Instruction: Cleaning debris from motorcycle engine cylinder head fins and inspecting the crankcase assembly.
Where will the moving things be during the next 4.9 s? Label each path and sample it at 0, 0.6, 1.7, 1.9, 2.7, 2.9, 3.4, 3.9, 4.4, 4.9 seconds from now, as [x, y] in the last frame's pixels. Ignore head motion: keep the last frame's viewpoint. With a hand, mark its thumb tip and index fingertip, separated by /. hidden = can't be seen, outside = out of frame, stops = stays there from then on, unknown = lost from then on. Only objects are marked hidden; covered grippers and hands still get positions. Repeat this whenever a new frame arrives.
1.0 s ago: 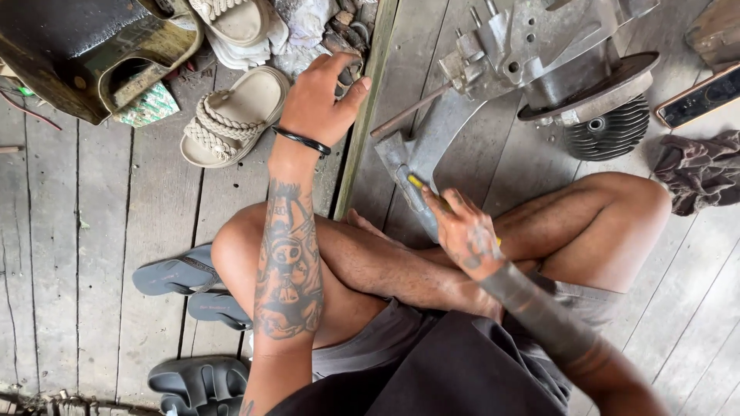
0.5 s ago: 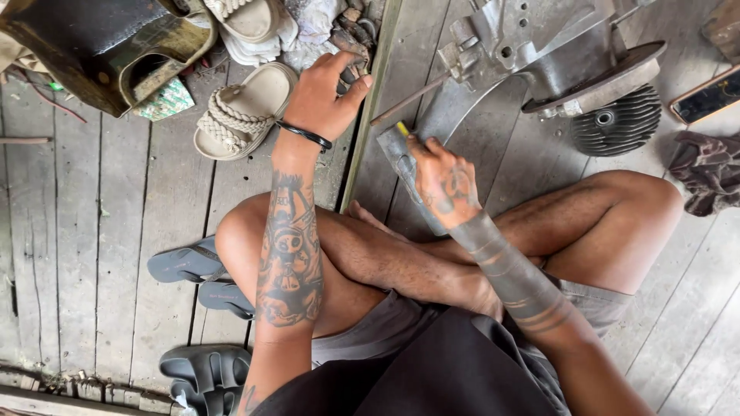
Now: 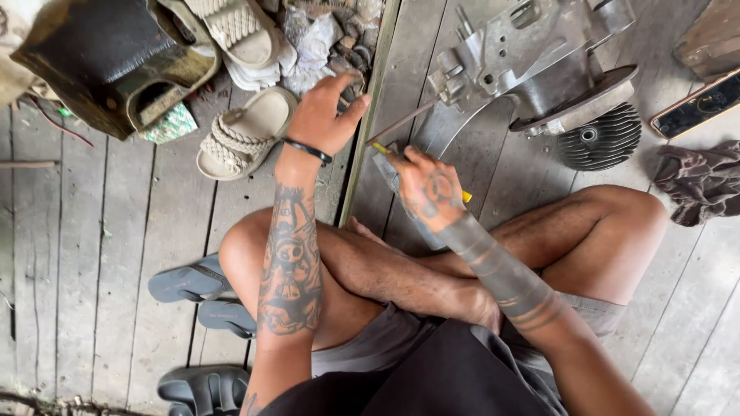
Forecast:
yellow-handled brush: [421, 172] [653, 86] outside outside outside outside [568, 29] [590, 9] [630, 257] [645, 353]
left hand: [367, 95]/[354, 75] [417, 100]/[394, 46] [482, 112]/[445, 48] [487, 112]/[446, 48] [489, 111]/[449, 43] [486, 111]/[446, 44] [484, 111]/[445, 40] [482, 119]/[444, 46] [464, 143]/[420, 81] [454, 140]/[403, 77]
right hand: [411, 176]/[393, 150] [579, 82]/[596, 74] outside [550, 13]/[552, 25] [525, 18]/[536, 28] [516, 14]/[523, 20] [508, 27]/[519, 29] [510, 25]/[522, 29] [718, 273]/[720, 265] [664, 359]/[670, 356]

